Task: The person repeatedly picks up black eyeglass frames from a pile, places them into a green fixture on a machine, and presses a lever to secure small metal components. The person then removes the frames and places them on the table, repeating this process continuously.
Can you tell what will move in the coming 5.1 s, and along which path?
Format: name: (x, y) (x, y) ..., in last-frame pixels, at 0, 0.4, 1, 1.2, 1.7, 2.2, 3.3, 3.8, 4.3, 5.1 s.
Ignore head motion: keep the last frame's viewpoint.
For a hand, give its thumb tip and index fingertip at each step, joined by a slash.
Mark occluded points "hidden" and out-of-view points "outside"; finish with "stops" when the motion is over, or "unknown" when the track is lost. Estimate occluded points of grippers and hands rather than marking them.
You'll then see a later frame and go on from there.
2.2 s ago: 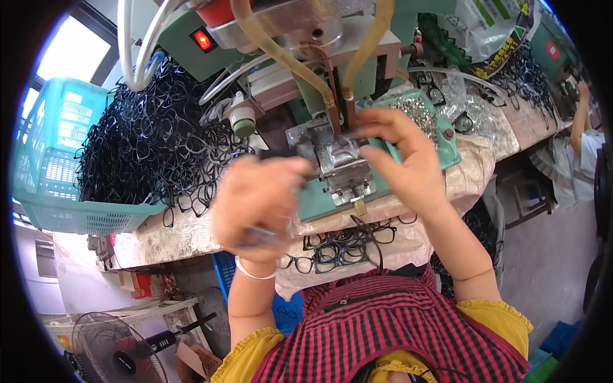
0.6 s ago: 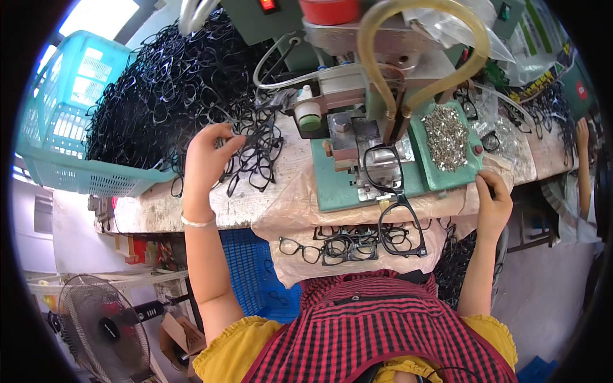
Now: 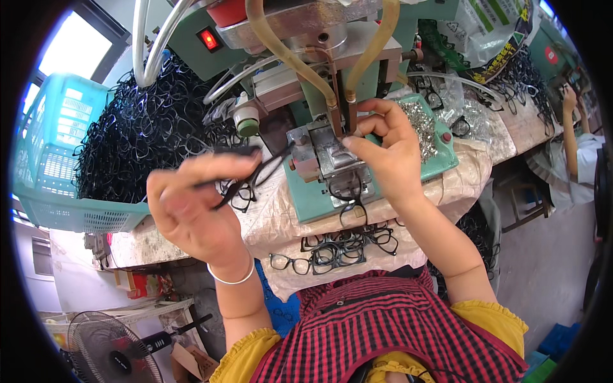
black eyeglass frame: (247, 178) (354, 185) (355, 199) (355, 199) (355, 199) (355, 199) hidden hidden hidden hidden
black eyeglass frame: hidden hidden hidden hidden hidden (227, 137) (356, 203) (348, 209) stops
black eyeglass frame: hidden hidden hidden hidden hidden hidden hidden hidden (235, 187) (218, 128)
left hand: (170, 183)/(205, 184) (395, 249)/(360, 228) (281, 234)/(269, 221) (228, 167)/(220, 164) (216, 106)/(206, 117) (231, 134)/(227, 141) (353, 210)/(361, 199) (234, 190)/(231, 182) (237, 188)/(233, 185) (221, 145)/(224, 125)
right hand: (350, 141)/(358, 109) (403, 137)/(403, 127) (417, 126)/(418, 120) (415, 127)/(412, 119) (423, 131)/(421, 123) (362, 137)/(369, 112) (389, 116)/(390, 113) (420, 116)/(417, 109) (446, 162)/(446, 155) (344, 143)/(354, 111)

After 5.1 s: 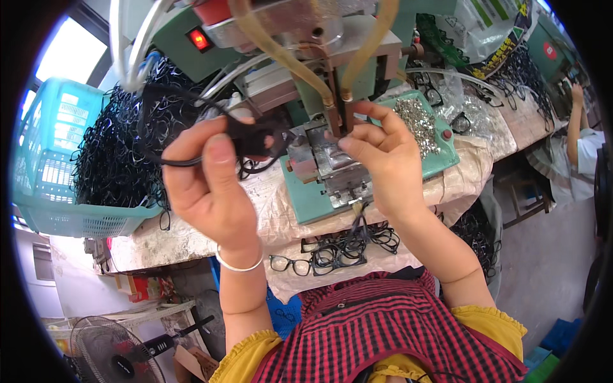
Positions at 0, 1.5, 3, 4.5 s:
black eyeglass frame: (211, 129) (356, 198) (354, 200) hidden
black eyeglass frame: hidden hidden (248, 204) (190, 194)
left hand: (214, 147)/(216, 125) (343, 215)/(345, 203) (228, 189)/(240, 199) (190, 167)/(229, 168)
right hand: (344, 141)/(354, 108) (402, 116)/(403, 104) (355, 139)/(362, 109) (355, 151)/(361, 108)

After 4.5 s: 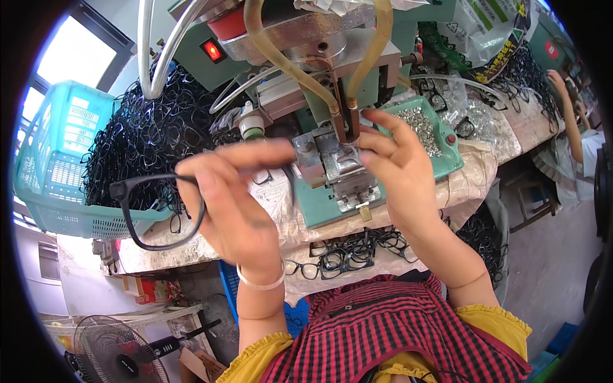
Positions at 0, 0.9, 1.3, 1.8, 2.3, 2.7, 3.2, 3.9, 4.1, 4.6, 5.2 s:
black eyeglass frame: (206, 196) (362, 204) (362, 204) (362, 204) (362, 204) hidden hidden hidden hidden hidden hidden
black eyeglass frame: hidden hidden hidden (249, 203) (242, 195) (220, 199) (236, 146) (362, 203) stops
left hand: (206, 171)/(243, 173) (341, 219)/(360, 229) (215, 195)/(208, 190) (218, 204)/(217, 194) (247, 203)/(244, 189) (217, 202)/(225, 180) (261, 150)/(258, 138) (358, 212)/(364, 201) (286, 229)/(282, 217) (218, 199)/(218, 195) (234, 183)/(233, 174)
right hand: (360, 157)/(365, 116) (436, 137)/(438, 135) (415, 131)/(416, 125) (446, 168)/(447, 161) (362, 148)/(369, 123) (354, 148)/(362, 118) (356, 147)/(364, 114) (388, 124)/(390, 121) (408, 135)/(409, 133) (442, 134)/(441, 129) (392, 147)/(390, 137)

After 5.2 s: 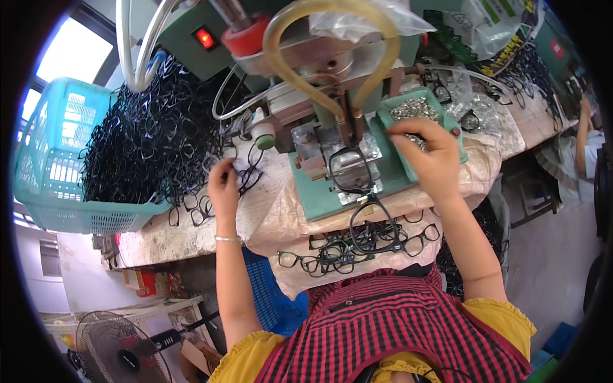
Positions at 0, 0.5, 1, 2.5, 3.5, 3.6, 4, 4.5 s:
black eyeglass frame: (241, 178) (225, 147) (367, 193) (369, 194) hidden hidden hidden hidden
clear eyeglass frame: (220, 149) (220, 149) (220, 149) (248, 157) (370, 197) (368, 196) (359, 201) (359, 201)
left hand: (235, 171)/(235, 162) (235, 156)/(237, 134) (370, 205)/(378, 192) (249, 162)/(251, 155) (370, 206)/(378, 197) (369, 205)/(378, 195) (199, 228)/(191, 221) (242, 189)/(239, 186)
right hand: (399, 139)/(397, 128) (361, 139)/(368, 108) (419, 133)/(422, 125) (376, 134)/(379, 109) (421, 129)/(423, 123) (408, 117)/(411, 113) (442, 128)/(441, 120) (419, 122)/(420, 115)

